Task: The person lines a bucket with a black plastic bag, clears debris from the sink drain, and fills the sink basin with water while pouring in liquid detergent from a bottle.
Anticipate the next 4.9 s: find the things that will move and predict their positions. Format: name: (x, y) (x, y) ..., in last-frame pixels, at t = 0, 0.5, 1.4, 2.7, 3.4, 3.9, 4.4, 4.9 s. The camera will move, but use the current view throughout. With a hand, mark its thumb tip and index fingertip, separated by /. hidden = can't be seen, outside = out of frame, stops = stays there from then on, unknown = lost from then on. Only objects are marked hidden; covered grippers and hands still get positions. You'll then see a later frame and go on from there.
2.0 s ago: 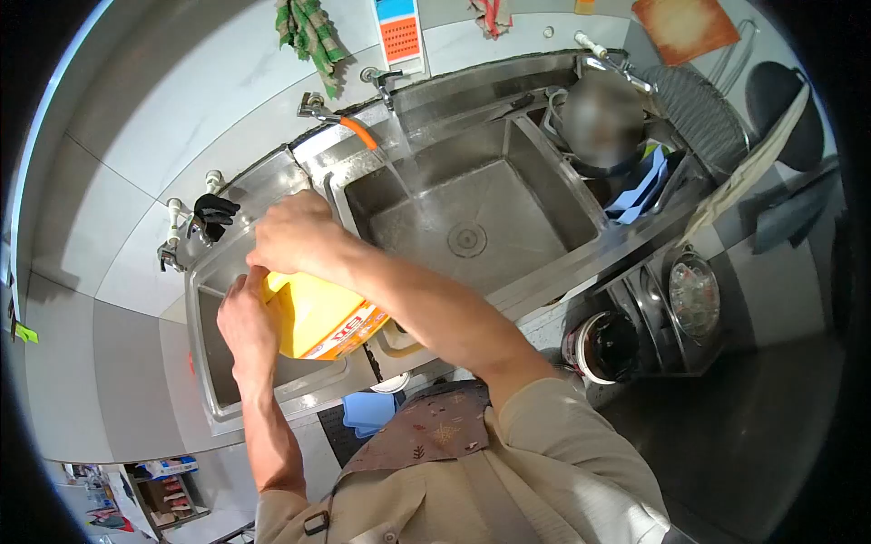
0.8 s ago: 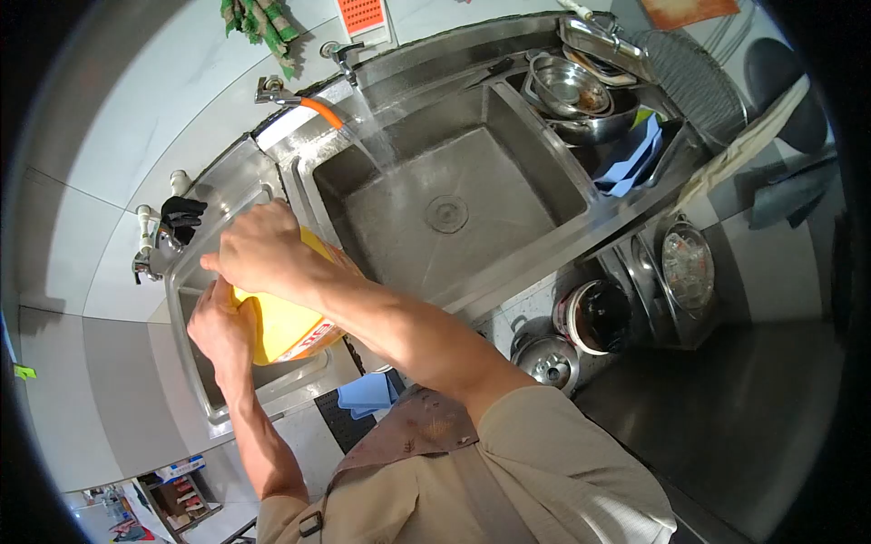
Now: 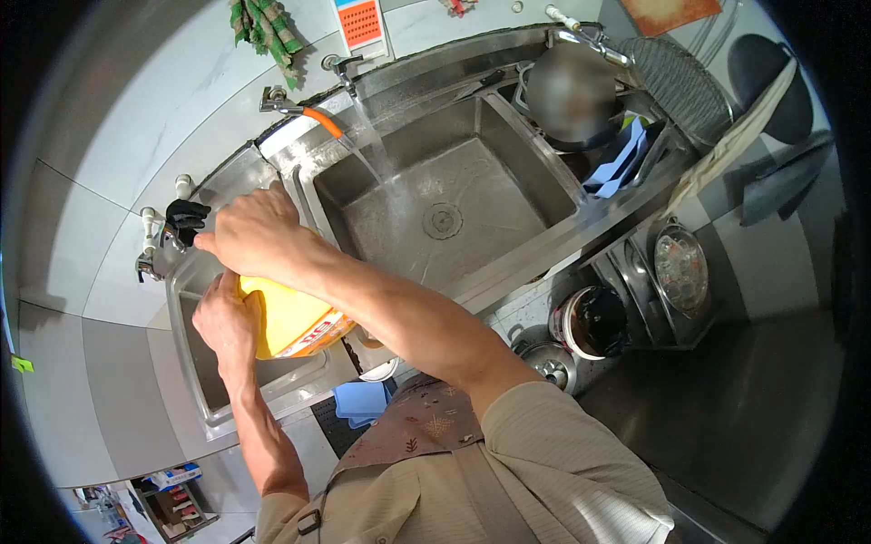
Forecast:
right hand: (202, 243)/(238, 240) (204, 246)/(238, 243) (218, 253)/(252, 246) (211, 246)/(244, 240) (222, 253)/(258, 251) (224, 255)/(258, 246) stops

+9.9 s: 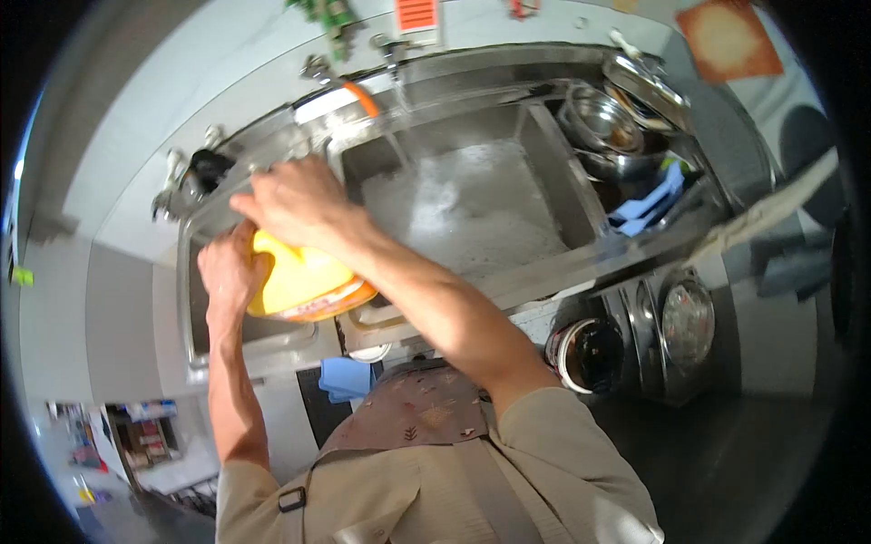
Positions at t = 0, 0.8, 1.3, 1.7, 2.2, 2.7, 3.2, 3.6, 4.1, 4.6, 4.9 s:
yellow detergent jug: (305, 275) (216, 428) (257, 460) (273, 433) (270, 374) (276, 359) stops
left hand: (257, 251)/(255, 229) (173, 433)/(161, 425) (234, 470)/(232, 461) (243, 458)/(241, 454) (259, 486)/(263, 488) (256, 466)/(260, 468) (258, 438)/(261, 439) (317, 418)/(318, 416) (370, 369)/(375, 362) (341, 331)/(343, 327) (300, 400)/(299, 394)
right hand: (240, 206)/(272, 204) (176, 438)/(173, 419) (237, 476)/(243, 468) (252, 445)/(259, 439) (255, 379)/(257, 378) (271, 423)/(275, 425) (304, 406)/(308, 412) (425, 415)/(426, 417) (484, 369)/(482, 371) (419, 272)/(419, 270) (282, 343)/(280, 338)

